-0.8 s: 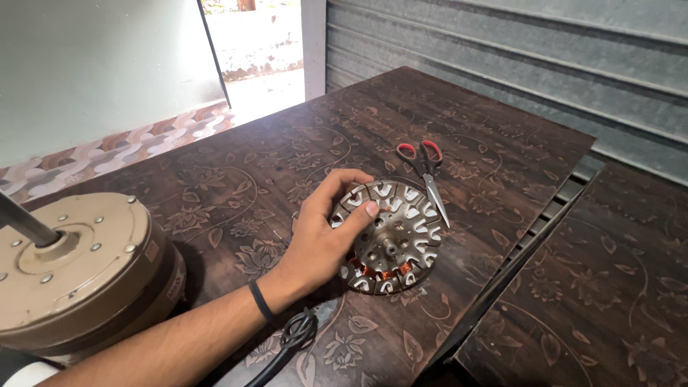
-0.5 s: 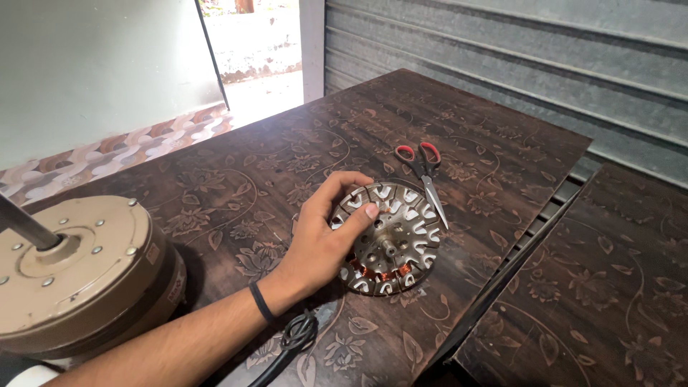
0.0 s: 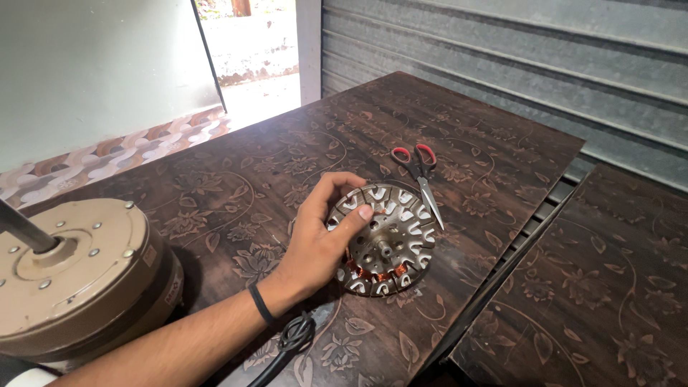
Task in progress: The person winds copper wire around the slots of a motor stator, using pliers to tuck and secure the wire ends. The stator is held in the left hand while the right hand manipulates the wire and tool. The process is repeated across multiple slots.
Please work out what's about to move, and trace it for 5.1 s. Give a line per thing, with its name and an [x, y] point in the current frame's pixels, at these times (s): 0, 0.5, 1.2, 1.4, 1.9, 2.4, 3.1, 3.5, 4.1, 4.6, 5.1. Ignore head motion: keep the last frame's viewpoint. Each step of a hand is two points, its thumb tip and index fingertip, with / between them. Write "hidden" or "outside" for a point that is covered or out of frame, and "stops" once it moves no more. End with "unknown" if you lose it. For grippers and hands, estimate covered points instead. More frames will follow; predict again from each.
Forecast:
thin copper wire strand: hidden hidden [383, 191] [385, 191] [392, 197] [394, 202] [367, 263] [372, 243] [377, 223] hidden hidden
left hand: [368, 211]/[363, 188] [358, 213]/[364, 195] [356, 219]/[367, 193] [356, 216]/[370, 198] [360, 216]/[376, 206] [359, 217]/[376, 214] [376, 211]/[375, 222] [374, 214]/[378, 217] [372, 216]/[370, 217] [376, 213]/[370, 205] [363, 213]/[371, 179]
right hand: [373, 325]/[383, 285] [382, 237]/[406, 231] [393, 179]/[394, 172] [400, 175]/[400, 172] [407, 186]/[405, 187] [412, 192]/[412, 196] [390, 329]/[404, 343] [401, 183]/[403, 163] [384, 216]/[382, 214] [391, 214]/[386, 208] [407, 230]/[390, 210]

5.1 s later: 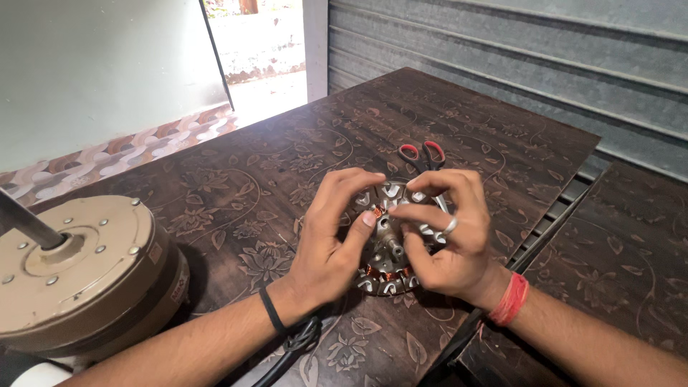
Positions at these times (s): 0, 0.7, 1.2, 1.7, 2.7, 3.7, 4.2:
thin copper wire strand: hidden hidden hidden [384, 218] hidden [450, 220] [397, 187]
left hand: [370, 212]/[379, 177] [367, 229]/[380, 208] [387, 253]/[373, 220] [343, 287]/[331, 276] [393, 235]/[399, 215] [381, 223]/[389, 209] [371, 223]/[382, 191]
right hand: [415, 230]/[398, 209] [415, 218]/[414, 208] [410, 223]/[404, 207] [403, 223]/[403, 208] [395, 237]/[405, 229] [419, 191]/[428, 186] [403, 185]/[408, 174]

